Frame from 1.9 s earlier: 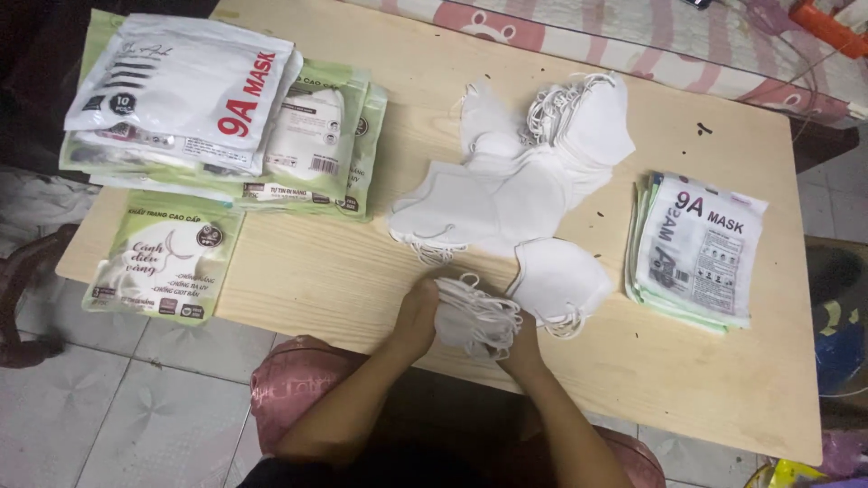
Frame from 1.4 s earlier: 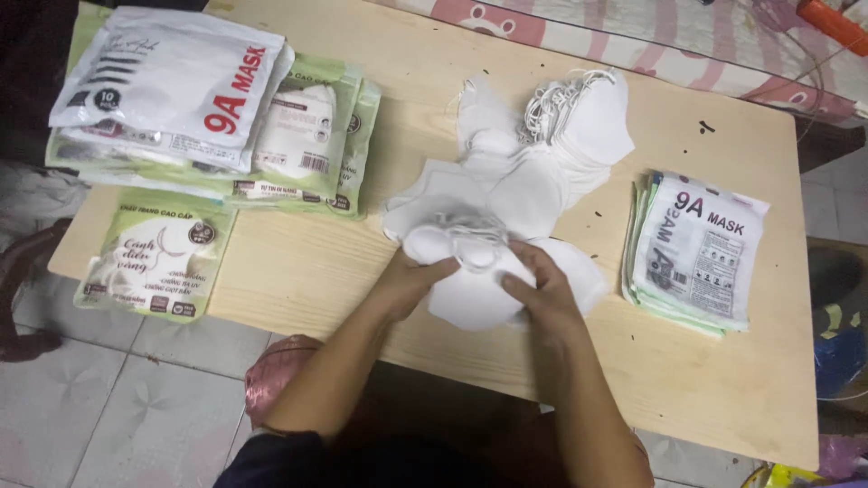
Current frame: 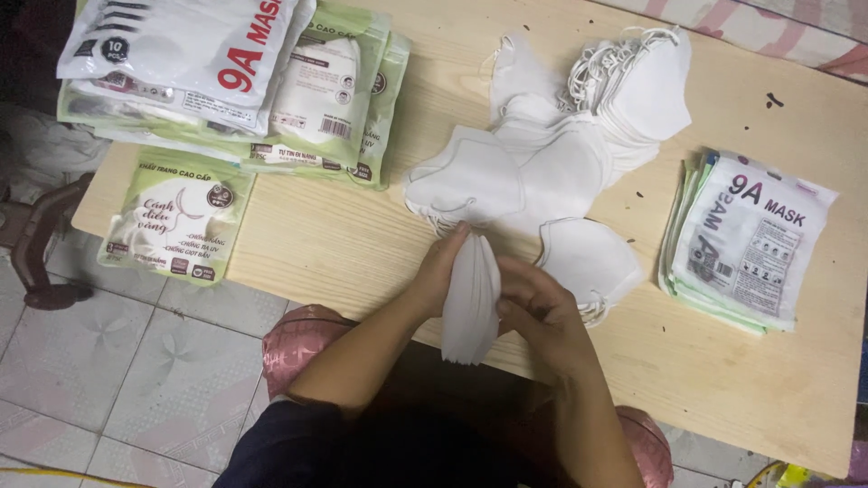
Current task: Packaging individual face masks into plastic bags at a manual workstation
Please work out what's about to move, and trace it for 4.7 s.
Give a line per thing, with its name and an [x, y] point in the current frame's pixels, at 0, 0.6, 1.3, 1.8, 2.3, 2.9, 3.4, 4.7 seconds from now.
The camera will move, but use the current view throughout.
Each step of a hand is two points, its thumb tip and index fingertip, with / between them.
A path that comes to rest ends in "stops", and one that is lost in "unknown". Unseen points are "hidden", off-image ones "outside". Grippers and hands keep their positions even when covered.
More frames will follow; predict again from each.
left hand: [462, 229]/[479, 246] [459, 229]/[479, 235] [471, 224]/[488, 232] [469, 223]/[487, 230] [471, 221]/[490, 231] [472, 227]/[489, 235] stops
right hand: [496, 305]/[493, 257] [487, 315]/[491, 298] [505, 301]/[487, 293] [497, 312]/[510, 255] [495, 312]/[492, 281] [495, 307]/[496, 273] [489, 306]/[489, 269] [495, 303]/[501, 263]

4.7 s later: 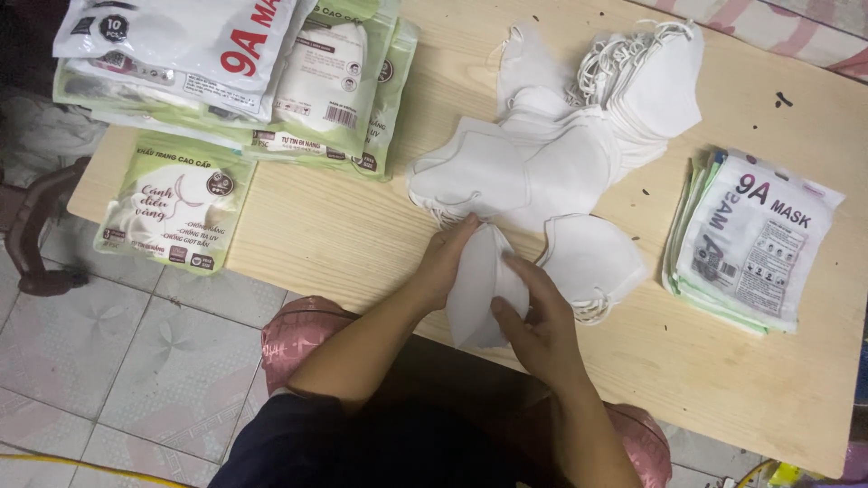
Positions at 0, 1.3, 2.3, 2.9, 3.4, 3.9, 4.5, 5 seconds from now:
stack of white face masks: [486, 287] [565, 309] [590, 395] [587, 436] [671, 338] [626, 342] [560, 351] [539, 332]
plastic bag with purple 9A MASK print: [759, 240] [759, 240] [740, 224] [565, 277] [485, 273] [460, 257] [470, 260] [471, 268]
left hand: [475, 218]/[491, 234] [552, 334]/[574, 283] [691, 274]/[681, 280] [532, 225]/[576, 231] [530, 311]/[535, 274] [518, 314]/[522, 288] [509, 314]/[518, 289] [503, 322]/[520, 290]
right hand: [500, 299]/[507, 258] [556, 323]/[568, 286] [608, 401]/[608, 391] [631, 441]/[617, 416] [677, 365]/[689, 347] [637, 366]/[645, 348] [575, 371]/[581, 353] [548, 343]/[551, 329]

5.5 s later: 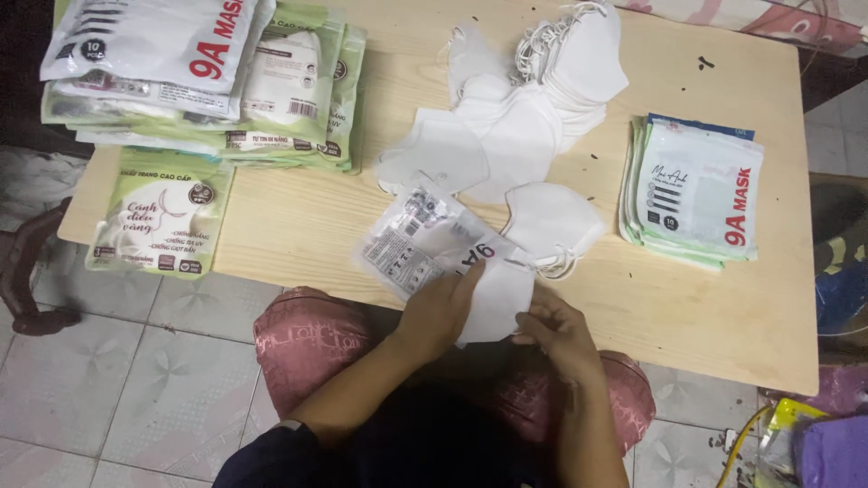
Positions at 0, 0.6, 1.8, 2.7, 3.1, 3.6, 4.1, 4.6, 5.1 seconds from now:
stack of white face masks: [491, 296] [463, 257] [444, 256] hidden hidden hidden hidden hidden hidden
plastic bag with purple 9A MASK print: [441, 248] [450, 260] [436, 270] [473, 294] [433, 274] [230, 304] [163, 233] [151, 221] [152, 213]
left hand: [465, 291]/[482, 257] [493, 308]/[510, 283] [457, 322]/[474, 301] [381, 253]/[408, 255] [373, 366]/[377, 345] [208, 351]/[199, 334] [139, 295]/[144, 267] [128, 273]/[129, 254] [196, 287]/[168, 237]
right hand: [515, 313]/[515, 292] [499, 284]/[493, 278] [485, 304]/[480, 281] [515, 287]/[515, 280] [471, 265]/[475, 250] [349, 281]/[337, 271] [356, 291]/[343, 283] [363, 290]/[352, 285] [388, 285]/[379, 275]

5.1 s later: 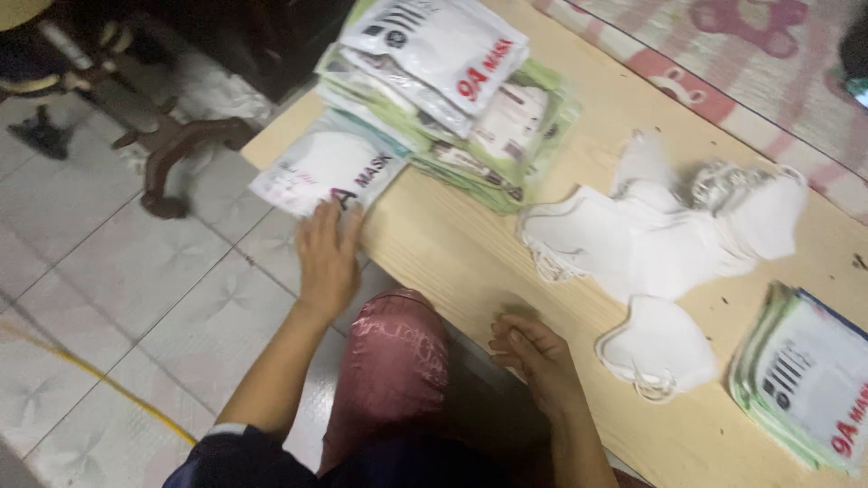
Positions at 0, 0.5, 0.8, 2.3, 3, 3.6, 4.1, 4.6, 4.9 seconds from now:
small pile of white face masks: [574, 235] [574, 235] [581, 230] [733, 343] [806, 301] stops
bunch of white folded face masks: hidden hidden hidden hidden [659, 332] [610, 320] [613, 311] [615, 312] [607, 313]
left hand: [344, 255]/[356, 206] [576, 237]/[593, 212] [566, 237]/[583, 224] [589, 279]/[604, 270] [598, 283]/[610, 278] [598, 283]/[611, 286] [597, 277]/[611, 273] [603, 283]/[614, 287] [597, 283]/[605, 285]
right hand: [512, 336]/[502, 321] [626, 233]/[652, 222] [589, 243]/[632, 222] [678, 343]/[711, 323] [699, 340]/[716, 340] [677, 319]/[678, 315] [671, 339]/[713, 313] [692, 338]/[708, 328] [699, 336]/[726, 334]

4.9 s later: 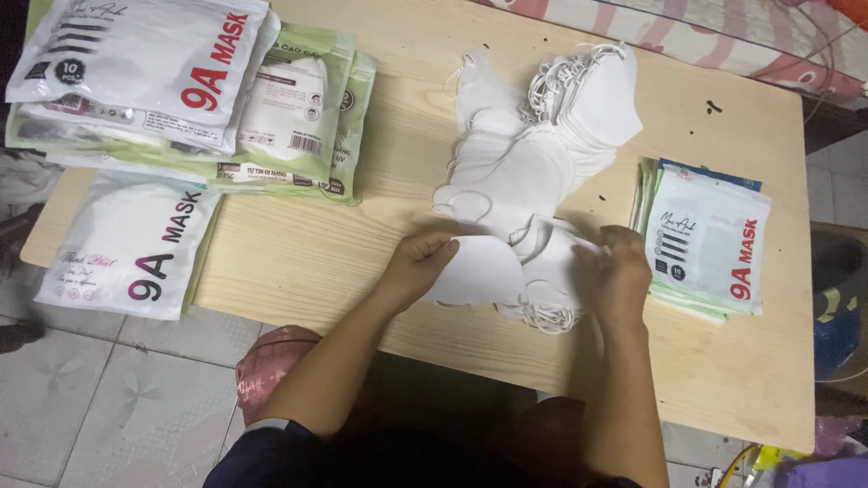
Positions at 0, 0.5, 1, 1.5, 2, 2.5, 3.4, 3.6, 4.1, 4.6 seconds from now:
bunch of white folded face masks: [477, 270] [469, 264] [473, 291] [474, 284] [472, 279] [463, 267] [467, 287] [470, 282] [463, 283] [459, 282]
white folded face mask: [559, 263] [520, 323] [480, 297] hidden hidden hidden hidden hidden hidden hidden
white folded face mask: hidden hidden hidden hidden [553, 268] [555, 300] [472, 288] hidden hidden hidden
white folded face mask: hidden hidden hidden hidden hidden [506, 181] [506, 181] [506, 181] [516, 174] [483, 301]
left hand: [456, 244]/[467, 242] [449, 240]/[461, 234] [458, 256]/[477, 253] [459, 256]/[473, 253] [452, 250]/[468, 250] [443, 237]/[457, 237] [455, 254]/[468, 254] [454, 252]/[467, 255] [449, 251]/[459, 259] [446, 247]/[459, 246]
right hand: [578, 249]/[599, 238] [536, 283]/[547, 269] [496, 273]/[503, 265] [549, 245]/[553, 242] [563, 266]/[577, 242] [587, 263]/[599, 255] [492, 256]/[499, 256] [516, 202]/[532, 192] [560, 177]/[566, 176] [505, 267]/[506, 256]

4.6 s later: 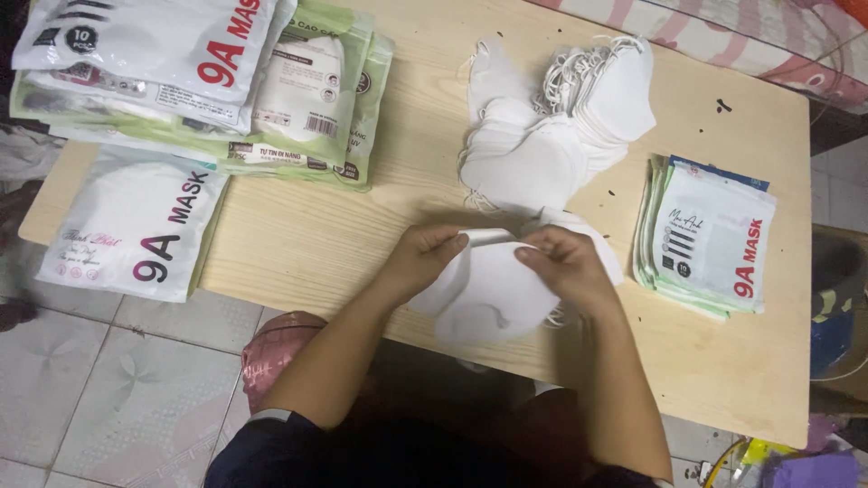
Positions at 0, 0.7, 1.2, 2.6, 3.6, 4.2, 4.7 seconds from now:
bunch of white folded face masks: [472, 271] [478, 268] [473, 260] [477, 270] [463, 251] [472, 263] [464, 255]
white folded face mask: [496, 290] [481, 270] hidden hidden hidden hidden hidden
white folded face mask: [523, 168] [523, 168] [518, 173] [478, 271] hidden hidden hidden
white folded face mask: hidden hidden hidden [520, 170] [562, 172] [475, 265] hidden
left hand: [460, 235]/[472, 235] [463, 236]/[475, 232] [463, 238]/[473, 231] [460, 235]/[473, 235] [451, 226]/[461, 220] stops
right hand: [519, 257]/[521, 246] [504, 237]/[506, 234] [553, 180]/[570, 159] [504, 242]/[503, 231] [604, 168]/[612, 163] [494, 235]/[494, 227] [509, 209]/[510, 206]

